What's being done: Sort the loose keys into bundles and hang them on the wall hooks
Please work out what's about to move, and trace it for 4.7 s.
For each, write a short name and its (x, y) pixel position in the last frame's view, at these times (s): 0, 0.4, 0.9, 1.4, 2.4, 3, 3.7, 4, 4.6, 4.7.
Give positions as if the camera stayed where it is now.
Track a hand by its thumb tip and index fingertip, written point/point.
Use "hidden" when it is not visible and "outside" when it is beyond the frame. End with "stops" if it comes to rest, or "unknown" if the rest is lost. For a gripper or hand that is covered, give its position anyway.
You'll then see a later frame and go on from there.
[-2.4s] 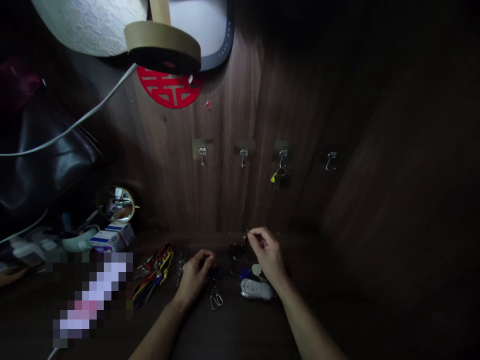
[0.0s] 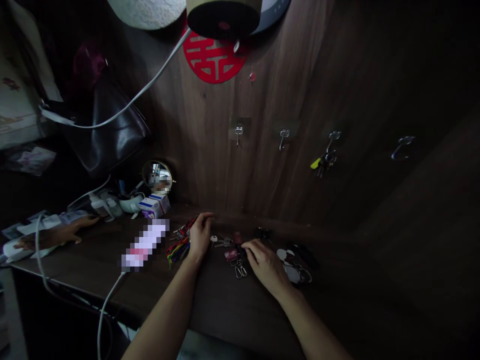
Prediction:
silver keys on a ring: (221, 241) (221, 241) (230, 241) (239, 242) (241, 242) (247, 237) (248, 240) (247, 243) (265, 239) (268, 237)
left hand: (210, 219)/(213, 217) (222, 230)/(228, 226) (232, 238)/(234, 241) (240, 232)/(239, 235) (244, 237)/(238, 239) (244, 235)/(246, 234) (244, 235)/(241, 238) (247, 239)/(244, 242) stops
right hand: (249, 250)/(241, 250) (257, 246)/(250, 246) (267, 241)/(259, 239) (246, 247)/(243, 236) (242, 253)/(241, 236) (256, 239)/(252, 236) (256, 236)/(253, 238) (253, 241)/(250, 241) (269, 233)/(268, 236) (274, 231)/(273, 234)

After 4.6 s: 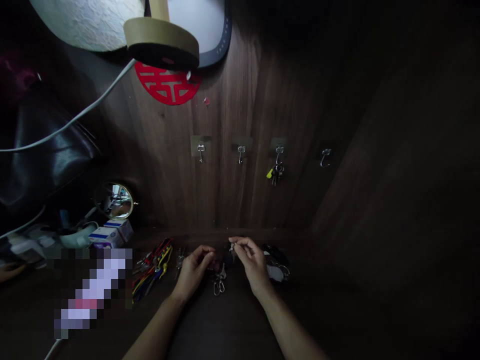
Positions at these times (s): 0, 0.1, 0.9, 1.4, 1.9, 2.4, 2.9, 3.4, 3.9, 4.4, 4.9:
silver keys on a ring: (233, 251) (236, 248) (287, 179) (277, 174) stops
bunch of silver keys: (180, 259) (180, 259) (180, 259) (180, 259) (180, 259) (180, 259) (180, 259) (180, 259) (183, 264) (201, 258) (208, 256)
left hand: (215, 252)/(215, 253) (215, 254)/(216, 254) (216, 252)/(217, 255) (215, 252)/(216, 256) (215, 253)/(216, 257) (214, 253)/(216, 257) (199, 246)/(200, 245) (174, 241)/(178, 237) (183, 258)/(184, 261) (201, 242)/(202, 249) (208, 246)/(207, 251)
right hand: (236, 245)/(236, 248) (240, 241)/(240, 244) (289, 169)/(292, 167) (278, 165)/(279, 161) (273, 185)/(283, 168) (259, 220)/(258, 205) (229, 255)/(219, 249) (225, 261)/(215, 260) (226, 260)/(215, 261) (220, 258)/(214, 250) (217, 261)/(213, 251)

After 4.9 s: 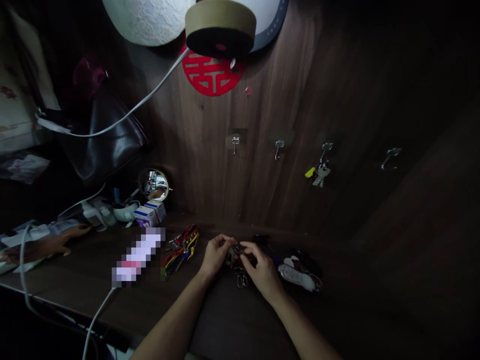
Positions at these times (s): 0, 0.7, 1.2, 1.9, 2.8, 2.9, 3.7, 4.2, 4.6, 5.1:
bunch of silver keys: (235, 249) (245, 248) (246, 247) (240, 249) (289, 243) (299, 239) (331, 170) (325, 177) stops
left hand: (235, 239)/(233, 244) (239, 244)/(243, 239) (244, 250)/(246, 252) (243, 247)/(241, 256) (241, 246)/(241, 246) stops
right hand: (244, 256)/(240, 245) (253, 245)/(250, 243) (256, 242)/(253, 240) (249, 251)/(246, 245) (296, 227)/(297, 233) (306, 221)/(306, 227) (332, 154)/(328, 157) (334, 169)/(331, 169) (319, 203)/(317, 201) (270, 236)/(267, 235)

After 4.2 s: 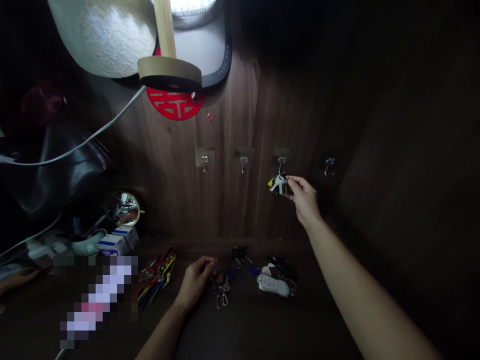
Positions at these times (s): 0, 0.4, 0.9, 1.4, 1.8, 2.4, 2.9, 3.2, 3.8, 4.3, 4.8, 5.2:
red-tag keychain with carabiner: (220, 292) (220, 292) (220, 292) (220, 292) (218, 291) (210, 281) (209, 272) (210, 270) (217, 283) (222, 285) (226, 283) (240, 260)
left hand: (217, 262)/(219, 264) (215, 262)/(218, 263) (215, 264)/(217, 265) (206, 260)/(210, 259) (215, 282)/(221, 281) (200, 257)/(200, 258) (201, 255)/(201, 257) (199, 254)/(199, 255) (211, 262)/(216, 262) (213, 264)/(225, 265) (216, 267)/(226, 263) (219, 272)/(225, 264)
right hand: (288, 180)/(287, 179) (280, 210)/(280, 208) (243, 248)/(242, 247) (231, 270)/(224, 272) (233, 272)/(224, 275) (233, 272)/(224, 276) (218, 278)/(212, 273) (218, 278)/(213, 275) (231, 262)/(229, 262) (235, 257)/(235, 259) (242, 250)/(246, 253) (254, 245)/(260, 242)

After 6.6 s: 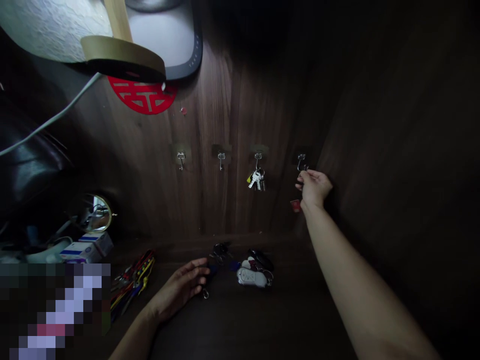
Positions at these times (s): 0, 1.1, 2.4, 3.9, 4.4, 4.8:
red-tag keychain with carabiner: (301, 188) (292, 192) stops
blue key fob on ring: (235, 266) (235, 266) (228, 269) (206, 275) (200, 272) (201, 276)
left hand: (202, 270)/(205, 261) (201, 271)/(205, 262) (197, 266)/(199, 262) (204, 277)/(207, 273) (198, 266)/(198, 272) (200, 266)/(202, 269)
right hand: (301, 172)/(305, 172) (286, 217)/(287, 216) (226, 258)/(227, 265) (205, 268)/(208, 270) (206, 264)/(205, 267) (207, 263)/(208, 266)

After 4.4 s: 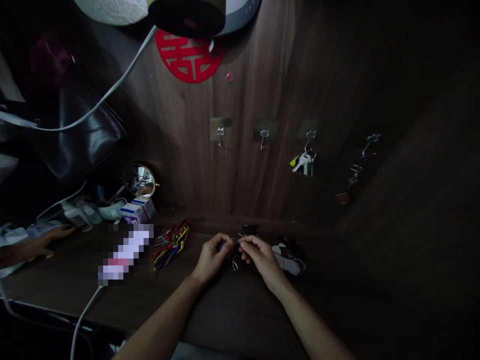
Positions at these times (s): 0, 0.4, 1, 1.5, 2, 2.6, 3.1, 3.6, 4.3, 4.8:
blue key fob on ring: (235, 247) (236, 251) (308, 217) (369, 175) (365, 174) (357, 171) stops
dark blue keychain with carabiner: (235, 262) (235, 262) (235, 262) (235, 262) (235, 262) (235, 262) (235, 262) (235, 262) (233, 255) (234, 250)
left hand: (233, 242)/(231, 247) (235, 242)/(235, 245) (238, 242)/(238, 245) (238, 241)/(238, 245) (238, 241)/(238, 245) (239, 242)/(238, 246) (235, 240)/(235, 244) (228, 235)/(227, 238) (227, 237)/(228, 238) (227, 247)/(235, 239)
right hand: (241, 242)/(239, 243) (243, 240)/(242, 243) (317, 211)/(315, 212) (378, 163)/(383, 166) (367, 162)/(373, 160) (334, 193)/(347, 190) (281, 219)/(280, 220) (250, 250)/(241, 248) (242, 252)/(234, 245) (242, 244)/(238, 247)

